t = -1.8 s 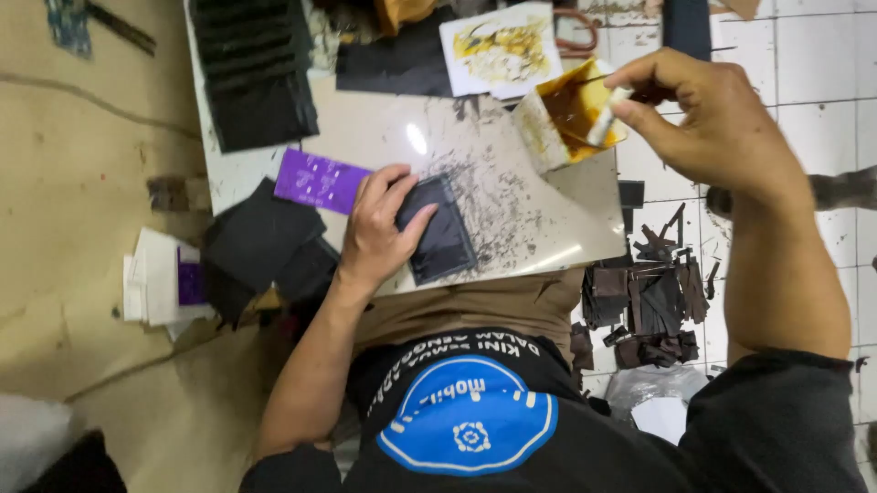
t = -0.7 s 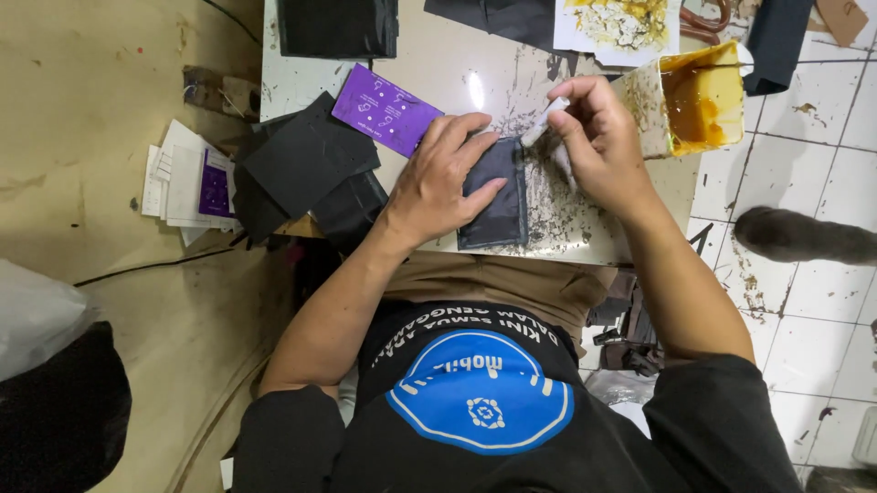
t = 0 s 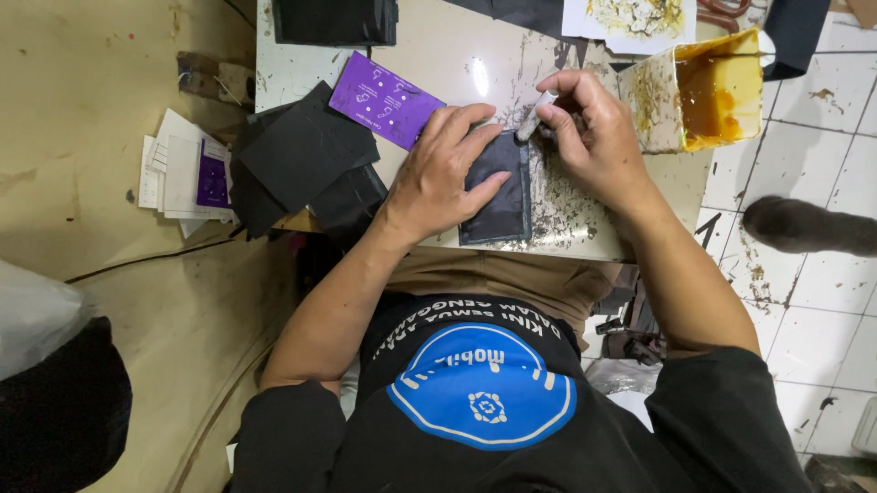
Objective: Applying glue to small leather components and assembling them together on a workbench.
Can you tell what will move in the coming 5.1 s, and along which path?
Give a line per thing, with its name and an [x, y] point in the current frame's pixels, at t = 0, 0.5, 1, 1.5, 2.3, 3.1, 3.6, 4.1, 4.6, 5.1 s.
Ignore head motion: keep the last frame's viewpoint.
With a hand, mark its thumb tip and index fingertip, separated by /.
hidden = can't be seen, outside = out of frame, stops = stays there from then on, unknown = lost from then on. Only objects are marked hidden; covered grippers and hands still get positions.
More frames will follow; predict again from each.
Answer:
white glue applicator stick: [536, 116] [538, 170] [538, 129] [543, 142] [532, 125] [536, 192] [537, 123] [536, 129] [535, 184] [535, 181]
right hand: [543, 107]/[541, 93] [548, 161]/[544, 153] [549, 122]/[545, 114] [559, 133]/[553, 127] [541, 120]/[540, 109] [545, 186]/[535, 185] [540, 118]/[543, 111] [542, 127]/[541, 109] [540, 180]/[533, 170] [551, 172]/[536, 167]

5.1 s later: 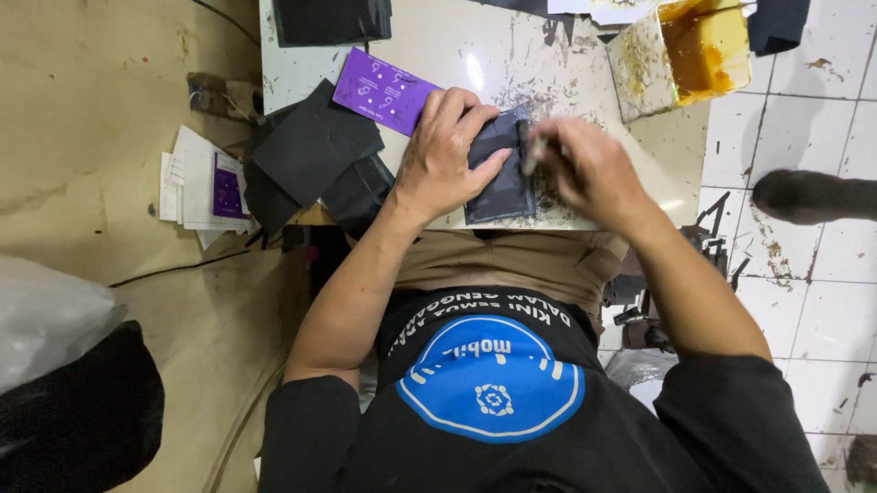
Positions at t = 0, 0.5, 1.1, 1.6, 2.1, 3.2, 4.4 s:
white glue applicator stick: [534, 155] [540, 182] [536, 188] [540, 184] [539, 203] [533, 115] [541, 205]
right hand: [549, 144]/[533, 140] [543, 177]/[537, 173] [544, 179]/[533, 175] [545, 181]/[537, 175] [539, 202]/[535, 192] [538, 115]/[540, 102] [548, 208]/[541, 198]

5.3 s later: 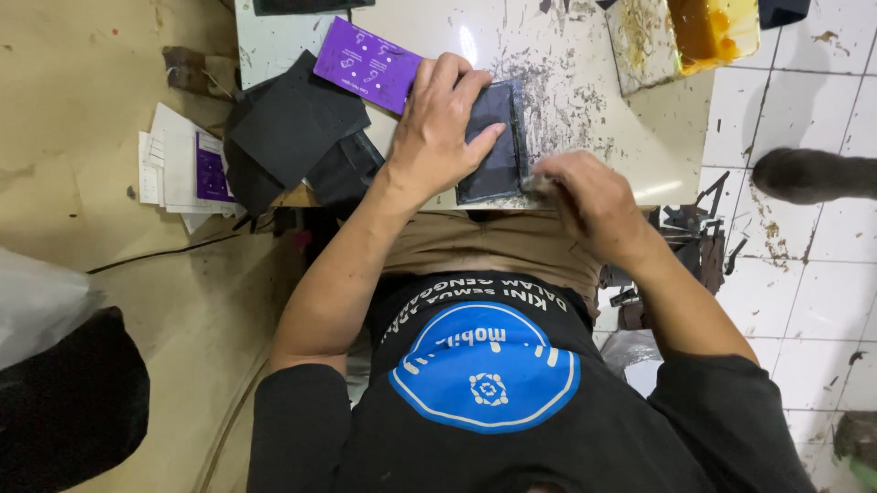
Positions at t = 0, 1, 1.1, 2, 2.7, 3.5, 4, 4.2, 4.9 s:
white glue applicator stick: [540, 183] [594, 113] [592, 113] [586, 117] [637, 139] [613, 138] stops
black leather panel with glued edges: [491, 142] [380, 18] [338, 6] [371, 39] [510, 28] outside outside outside outside
purple printed card: [371, 66] [336, 81] [332, 82] hidden [455, 112] stops
left hand: [504, 130]/[487, 79] [320, 5]/[312, 19] outside/[281, 13] [311, 16]/[318, 22] [439, 8]/[458, 39] outside outside outside outside
right hand: [541, 183]/[536, 174] [611, 113]/[621, 105] [609, 114]/[620, 104] [602, 119]/[614, 108] [659, 150]/[667, 136] [632, 145]/[643, 132] stops

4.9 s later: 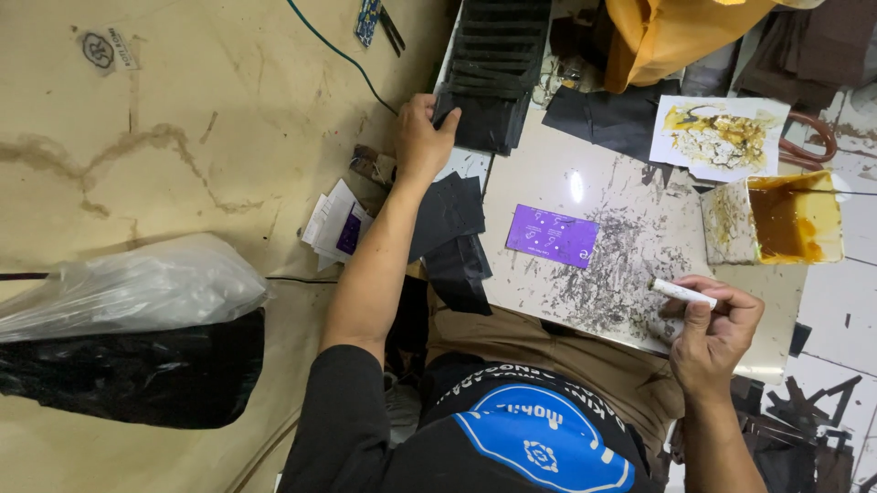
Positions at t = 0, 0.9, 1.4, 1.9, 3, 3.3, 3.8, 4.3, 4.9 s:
black leather panel with glued edges: [477, 120] [478, 128] [478, 129] [479, 128] [472, 133] [471, 133] [468, 136] stops
left hand: [456, 111]/[437, 104] [457, 119]/[434, 111] [458, 120]/[434, 113] [459, 120]/[437, 111] [450, 132]/[427, 120] [449, 133]/[426, 122] [448, 137]/[429, 115] [447, 139]/[431, 119] [442, 145]/[426, 128]

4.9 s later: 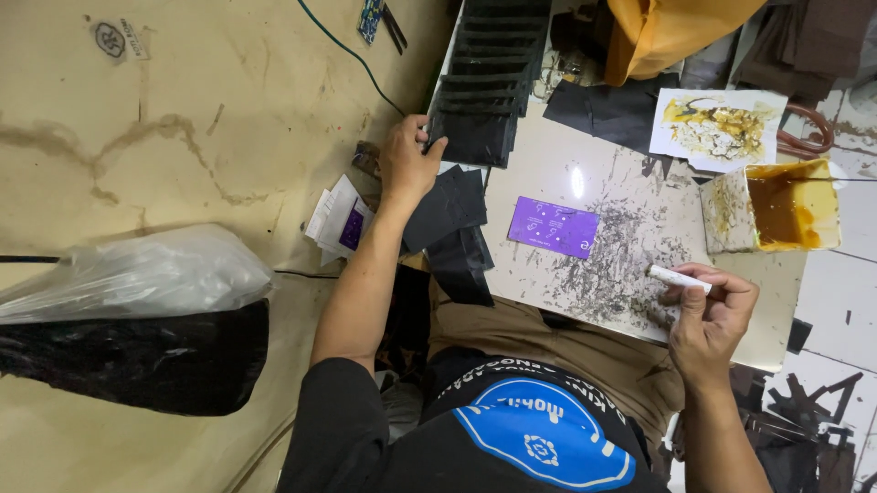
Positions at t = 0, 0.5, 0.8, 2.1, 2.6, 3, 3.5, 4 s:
white glue applicator stick: [678, 279] [679, 280] [679, 279] [680, 281] [680, 282] [681, 282] [681, 281] [576, 249]
left hand: [444, 139]/[428, 122] [441, 132]/[432, 122] [439, 133]/[433, 123] [455, 124]/[432, 113] [459, 120]/[447, 110] [460, 125]/[434, 107] [426, 226]/[413, 201] [438, 242]/[433, 224]
right hand: [696, 286]/[710, 280] [696, 288]/[711, 282] [696, 288]/[711, 282] [697, 288]/[710, 283] [696, 288]/[710, 284] [699, 289]/[714, 284] [700, 288]/[712, 285] [591, 243]/[597, 239]

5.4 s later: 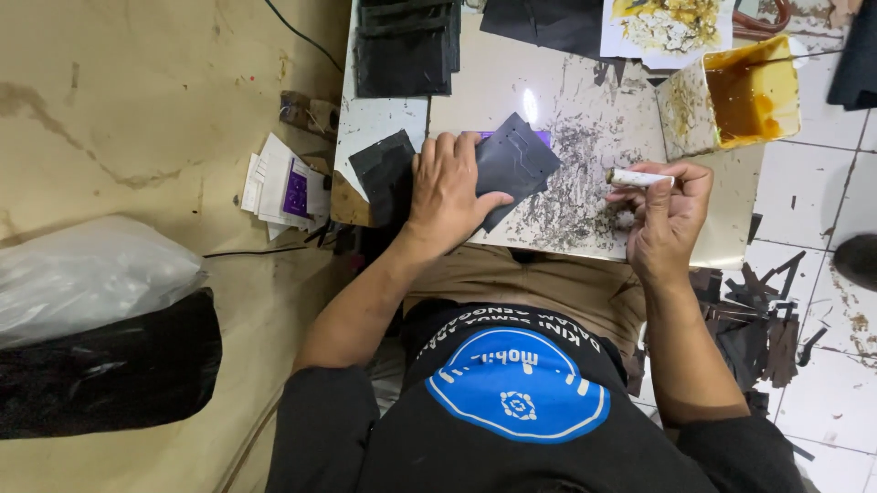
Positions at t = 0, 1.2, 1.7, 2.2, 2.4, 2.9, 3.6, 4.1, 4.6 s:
white glue applicator stick: [640, 178] [641, 181] [639, 181] [637, 182] [637, 181] [659, 182] [664, 190] hidden hidden
purple printed card: [510, 145] [510, 145] [510, 145] [510, 145] [510, 145] [510, 145] [510, 145] [510, 145] [569, 125]
matte black leather piece: [507, 170] [492, 161] [491, 170] [492, 170] [492, 171] [524, 108] [461, 172] [459, 176] [459, 186]
left hand: [505, 201]/[475, 143] [502, 175]/[484, 125] [513, 137]/[499, 131] [511, 180]/[505, 130] [514, 182]/[509, 132] [518, 85]/[514, 70] [494, 162]/[460, 146] [463, 155]/[475, 147] [473, 156]/[489, 145]
right hand: [674, 178]/[673, 170] [671, 181]/[672, 175] [662, 181]/[665, 179] [668, 183]/[669, 176] [667, 183]/[669, 176] [672, 187]/[685, 183] [665, 189]/[662, 184] [573, 179]/[573, 154] [582, 148]/[594, 136]

